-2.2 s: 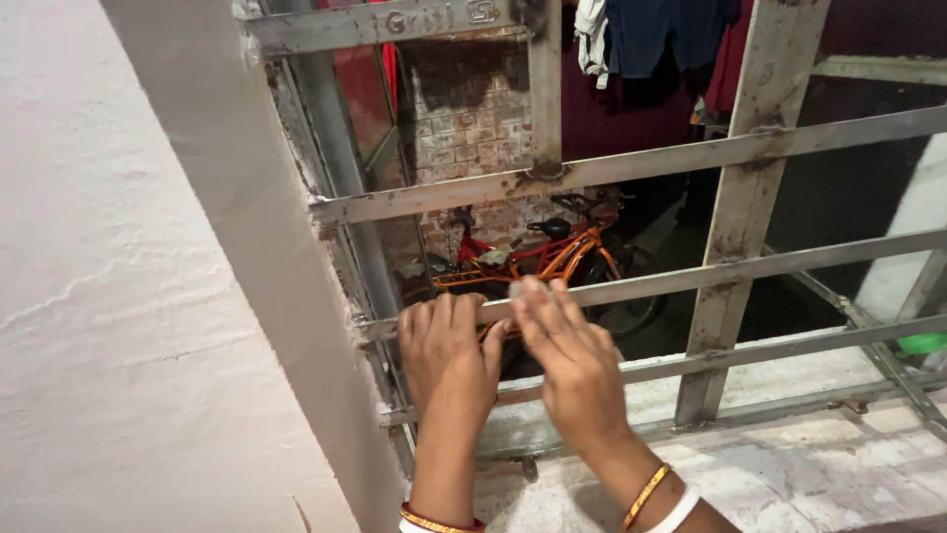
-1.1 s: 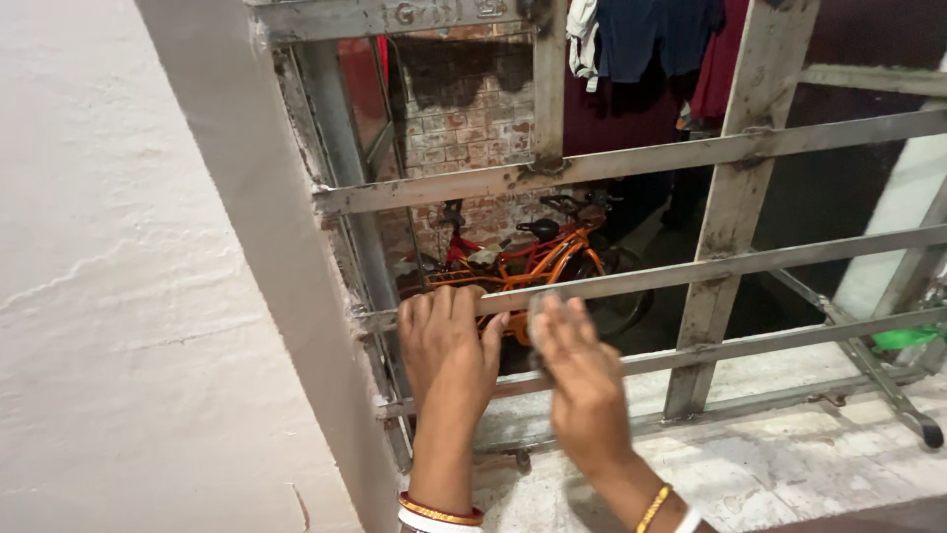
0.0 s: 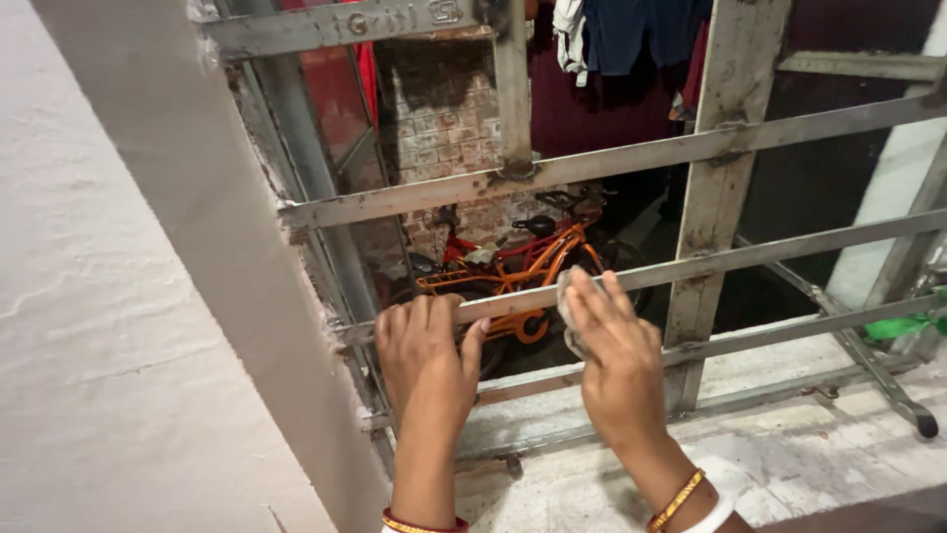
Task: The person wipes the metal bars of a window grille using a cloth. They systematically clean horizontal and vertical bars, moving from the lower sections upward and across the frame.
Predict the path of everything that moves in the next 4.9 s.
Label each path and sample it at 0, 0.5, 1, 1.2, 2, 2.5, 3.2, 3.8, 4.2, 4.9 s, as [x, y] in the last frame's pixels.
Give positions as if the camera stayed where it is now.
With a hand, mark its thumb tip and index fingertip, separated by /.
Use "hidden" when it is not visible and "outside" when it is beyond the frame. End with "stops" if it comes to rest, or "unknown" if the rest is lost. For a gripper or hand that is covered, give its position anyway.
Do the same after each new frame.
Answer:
small grey cloth: [571, 311] [511, 302] [466, 313] [490, 315] [548, 310] [546, 295] [591, 299] [594, 316] [566, 315] [591, 298]
left hand: [485, 321]/[457, 304] [484, 324]/[456, 304] [475, 329]/[455, 307] [482, 325]/[458, 305] [485, 323]/[453, 310] [531, 314]/[501, 304] stops
right hand: [603, 336]/[568, 286] [553, 333]/[508, 278] [510, 337]/[468, 287] [536, 329]/[487, 286] [576, 324]/[533, 278] [578, 319]/[546, 267] [613, 325]/[591, 282] [616, 340]/[593, 300] [597, 348]/[562, 307] [619, 322]/[590, 273]

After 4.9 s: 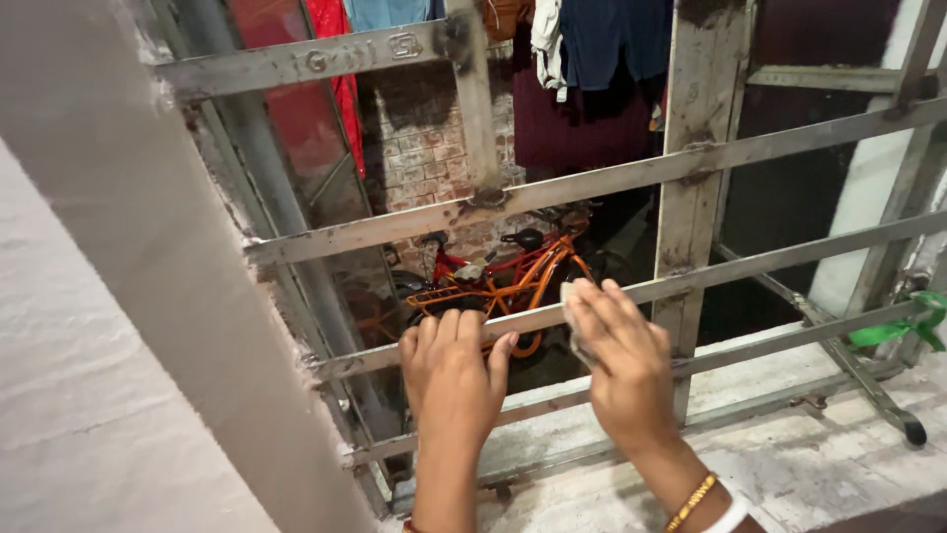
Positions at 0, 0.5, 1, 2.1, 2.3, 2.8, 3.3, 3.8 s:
small grey cloth: [574, 318] [528, 321] [531, 302] [585, 311] [569, 311] [601, 311] [570, 310] [533, 320]
right hand: [603, 341]/[571, 293] [566, 344]/[525, 302] [572, 336]/[531, 295] [618, 327]/[581, 285] [602, 337]/[567, 295] [626, 331]/[608, 291] [601, 331]/[566, 291] [561, 350]/[520, 309]

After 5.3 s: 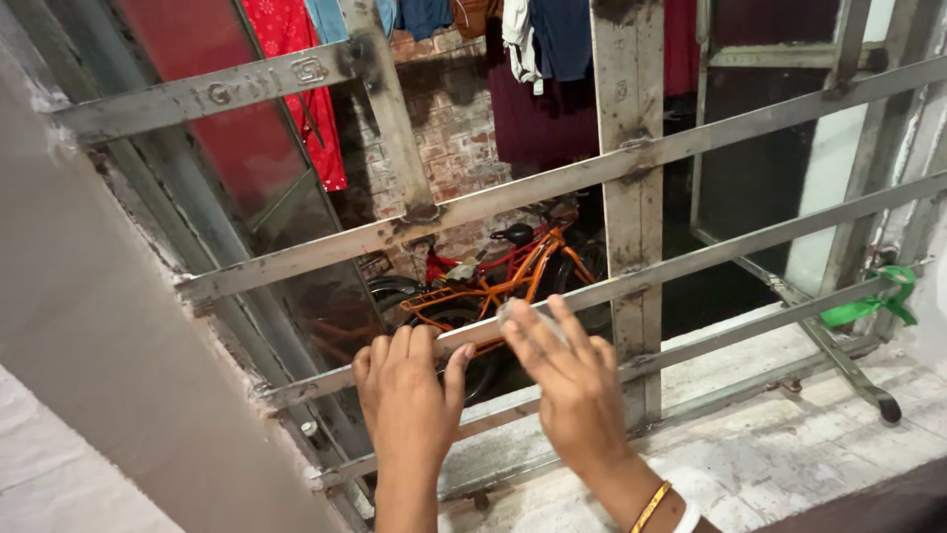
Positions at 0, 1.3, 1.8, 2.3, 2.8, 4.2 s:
small grey cloth: [530, 326] [570, 318] [629, 242] [644, 193] [636, 246] [636, 308]
left hand: [469, 347]/[433, 354] [466, 344]/[432, 350] [585, 310]/[557, 319] [578, 301]/[555, 314] stops
right hand: [551, 359]/[508, 321] [595, 340]/[561, 302] [652, 265]/[632, 210] [677, 214]/[647, 161] [665, 264]/[630, 226] [669, 312]/[629, 273]

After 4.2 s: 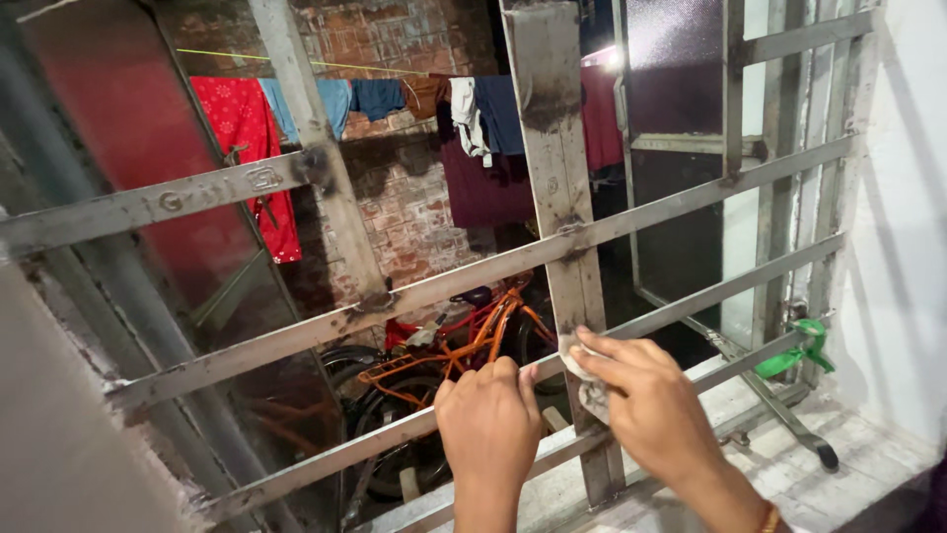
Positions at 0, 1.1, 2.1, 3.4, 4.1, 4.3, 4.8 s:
small grey cloth: [584, 373] [576, 360] [583, 405] [569, 373] [597, 399] [577, 392] [593, 390]
right hand: [615, 375]/[575, 341] [593, 379]/[565, 334] [613, 429]/[581, 381] [600, 397]/[573, 348] [623, 423]/[598, 382] [599, 416]/[576, 373] [608, 408]/[600, 362]

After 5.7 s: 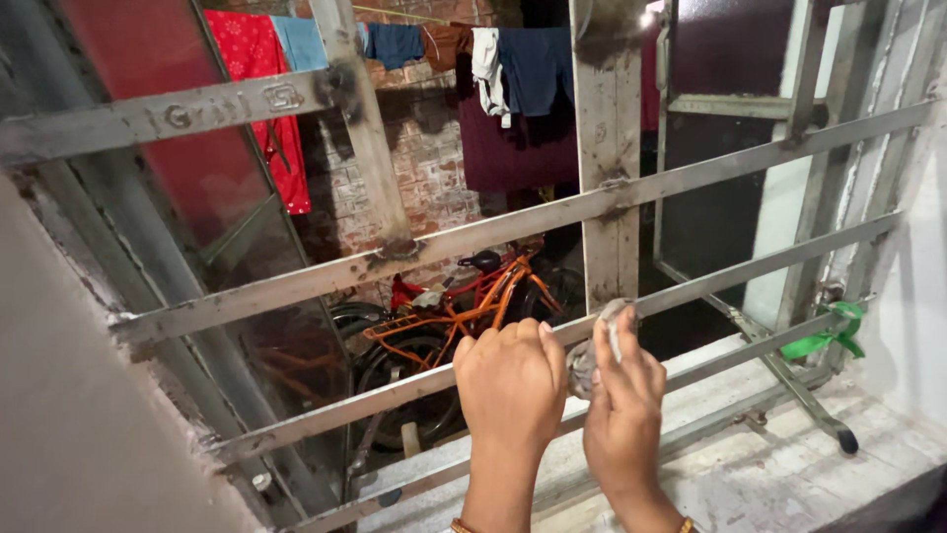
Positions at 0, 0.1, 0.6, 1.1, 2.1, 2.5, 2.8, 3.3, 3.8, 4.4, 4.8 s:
small grey cloth: [595, 349] [591, 347] [602, 352] [587, 375] [580, 339] [611, 347] [598, 347] [603, 346] [609, 338] [568, 356] [563, 359]
left hand: [548, 326]/[539, 354] [548, 323]/[538, 351] [549, 322]/[540, 349] [549, 324]/[541, 351] [547, 323]/[540, 350] [546, 325]/[540, 350] [546, 325]/[540, 351] [548, 325]/[542, 350] [548, 326]/[542, 350] [527, 345]/[510, 329] [494, 381]/[474, 341]
right hand: [601, 373]/[599, 323] [580, 379]/[585, 328] [612, 371]/[610, 320] [609, 395]/[592, 351] [587, 384]/[574, 328] [617, 366]/[610, 317] [605, 370]/[598, 316] [613, 370]/[607, 317] [618, 363]/[614, 309] [600, 379]/[577, 333] [579, 387]/[561, 335]

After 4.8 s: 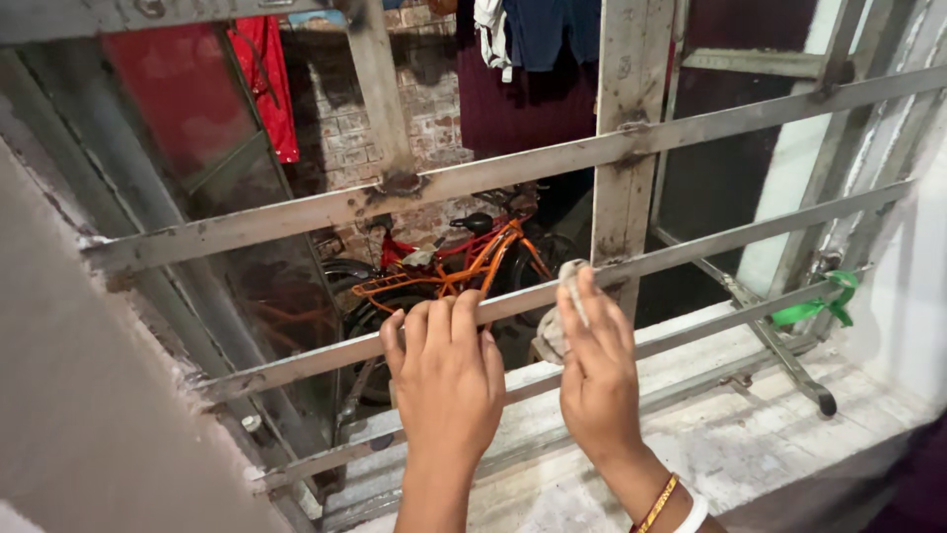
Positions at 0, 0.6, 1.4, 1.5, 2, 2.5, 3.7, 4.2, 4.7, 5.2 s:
small grey cloth: [561, 314] [597, 322] [593, 340] [595, 352] [592, 351] [589, 373] [605, 373] [566, 378] [508, 398] [510, 394]
left hand: [489, 332]/[471, 291] [480, 334]/[466, 292] [480, 337]/[467, 292] [480, 336]/[467, 291] [480, 335]/[470, 290] [476, 335]/[464, 288] [450, 393]/[439, 354] [383, 447]/[366, 429] [373, 444]/[366, 431] [353, 494]/[351, 481]
right hand: [575, 342]/[560, 289] [610, 347]/[593, 296] [612, 367]/[589, 318] [616, 379]/[589, 329] [617, 376]/[591, 323] [593, 393]/[593, 354] [606, 388]/[600, 351] [587, 400]/[570, 366] [542, 423]/[518, 387] [531, 418]/[507, 385]

